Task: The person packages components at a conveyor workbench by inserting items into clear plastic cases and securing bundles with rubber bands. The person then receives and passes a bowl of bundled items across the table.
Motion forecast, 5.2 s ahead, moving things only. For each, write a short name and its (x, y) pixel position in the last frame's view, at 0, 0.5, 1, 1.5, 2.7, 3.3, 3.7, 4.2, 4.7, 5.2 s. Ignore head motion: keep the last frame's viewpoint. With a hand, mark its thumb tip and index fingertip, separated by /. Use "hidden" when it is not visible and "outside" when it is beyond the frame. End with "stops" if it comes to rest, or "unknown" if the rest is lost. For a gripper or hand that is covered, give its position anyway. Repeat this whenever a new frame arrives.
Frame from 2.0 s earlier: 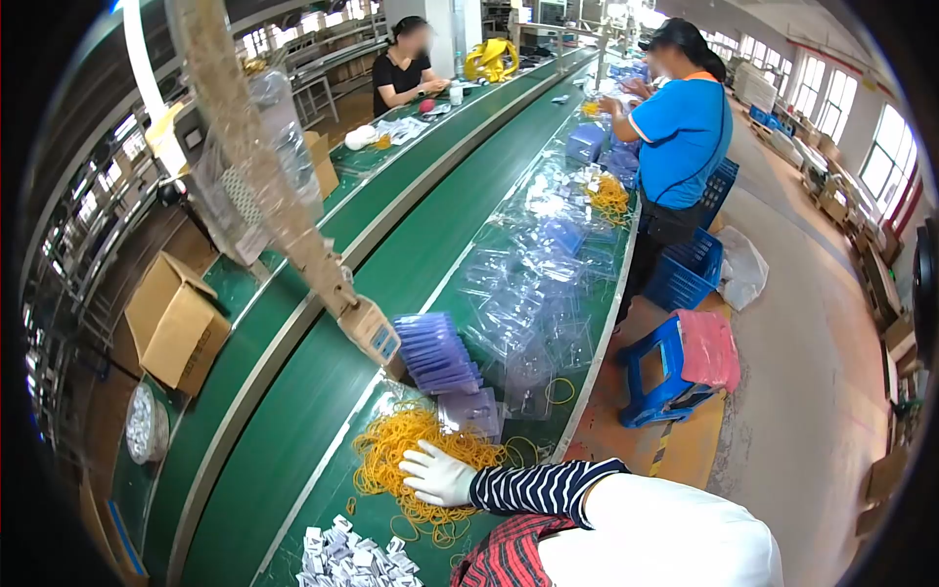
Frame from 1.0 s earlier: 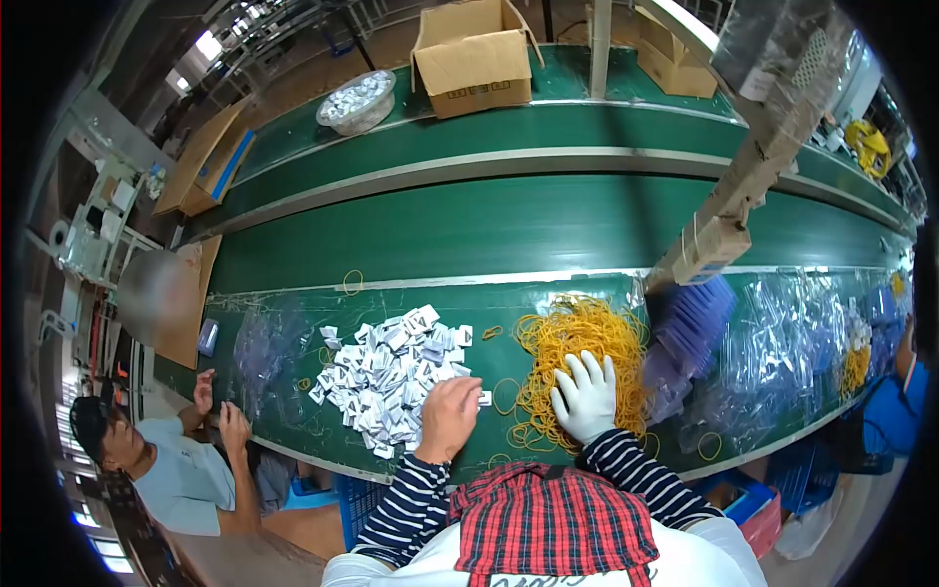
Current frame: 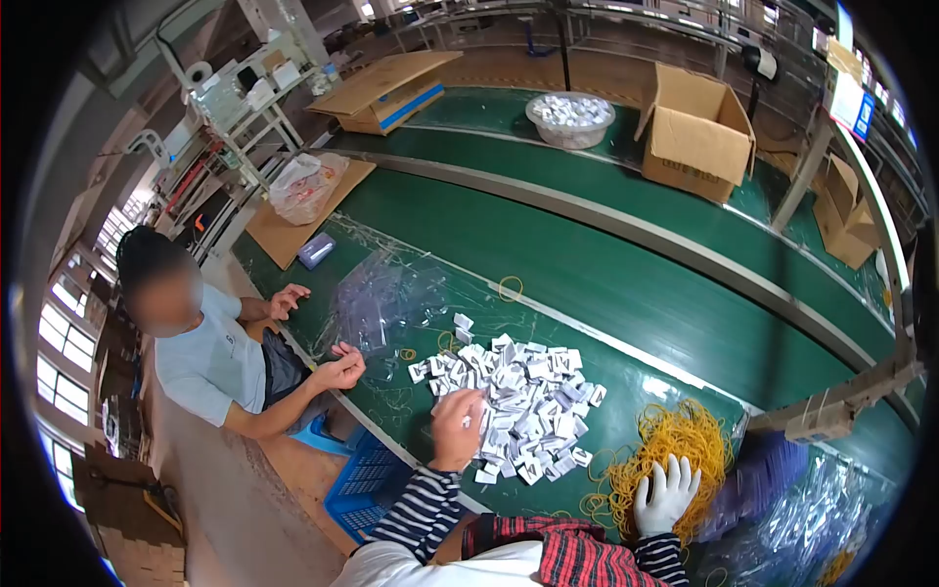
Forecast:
left hand: (481, 406)/(479, 395) (418, 419)/(410, 406) stops

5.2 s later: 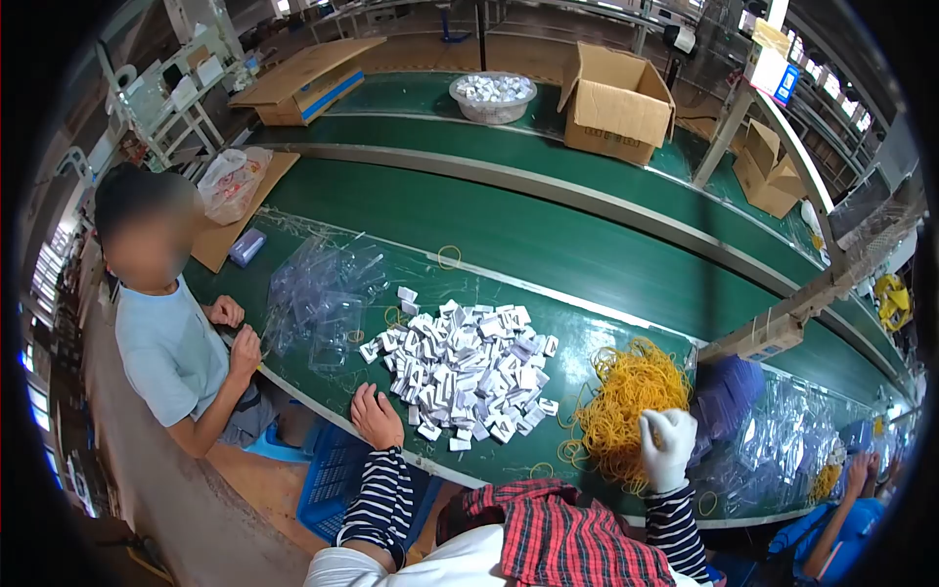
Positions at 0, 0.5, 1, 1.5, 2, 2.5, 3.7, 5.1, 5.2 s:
left hand: (380, 395)/(374, 388) (501, 369)/(515, 359) (474, 406)/(486, 400) (436, 351)/(438, 348) (461, 303)/(459, 305) (490, 351)/(488, 347) (588, 424)/(589, 418) (524, 424)/(531, 392) (523, 410)/(530, 386)
right hand: (645, 422)/(648, 417) (518, 408)/(504, 404) (562, 369)/(543, 373) (673, 276)/(680, 279) (583, 295)/(581, 289) (536, 323)/(536, 314) (603, 407)/(607, 402) (550, 280)/(542, 247) (527, 197)/(517, 156)

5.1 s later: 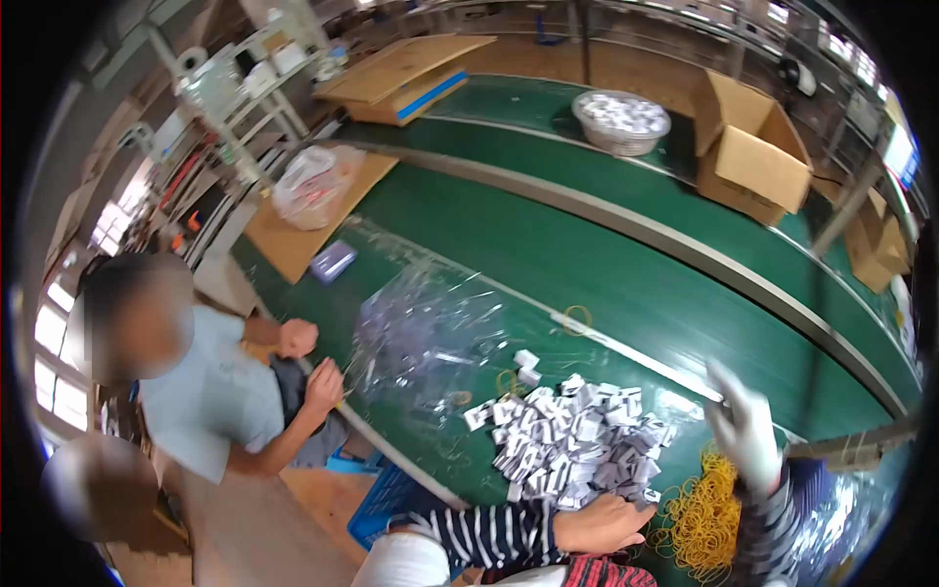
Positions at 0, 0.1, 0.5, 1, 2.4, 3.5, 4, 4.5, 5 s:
clear plastic bowl of bundled white items: (621, 120) (621, 120) (621, 120) (621, 120) (625, 131) (384, 275) (355, 257) (359, 227) (359, 227)
left hand: (638, 537)/(651, 503) (644, 528)/(653, 499) (556, 420)/(559, 404) (413, 289)/(395, 282) (613, 142)/(607, 142) (384, 322)/(385, 318) (365, 297)/(372, 294) (395, 305)/(398, 295) (409, 419)/(410, 412)
right hand: (711, 410)/(712, 373) (708, 308)/(705, 251) (668, 165)/(653, 139) (686, 391)/(684, 391) (710, 443)/(713, 428) (698, 457)/(701, 446) stops

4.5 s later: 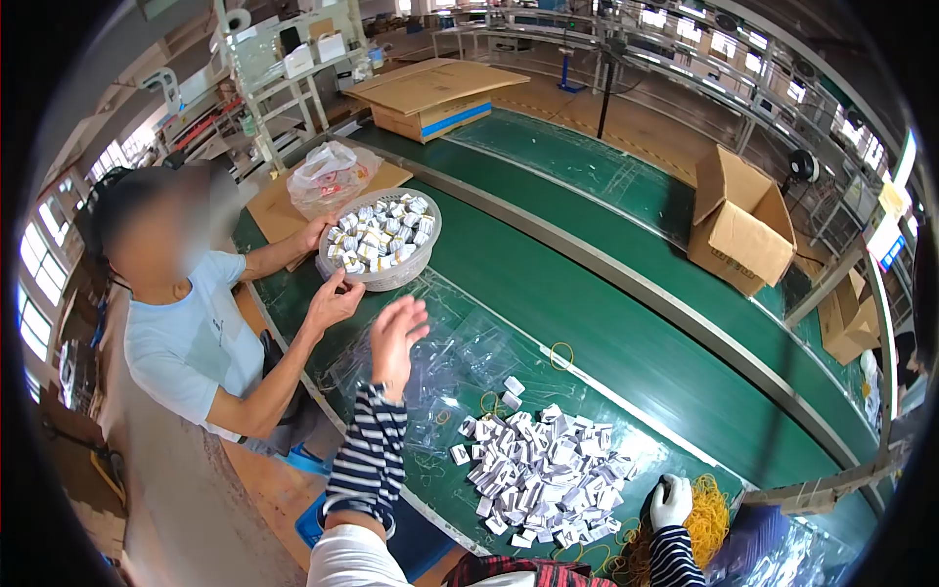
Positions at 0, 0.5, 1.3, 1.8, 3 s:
left hand: (407, 310)/(409, 302) (395, 422)/(396, 416) (379, 417)/(373, 407) (526, 546)/(530, 511) (526, 532)/(526, 499)
right hand: (663, 487)/(667, 481) (663, 487)/(668, 480) (668, 485)/(672, 478) (643, 555)/(657, 543) (648, 556)/(661, 544)

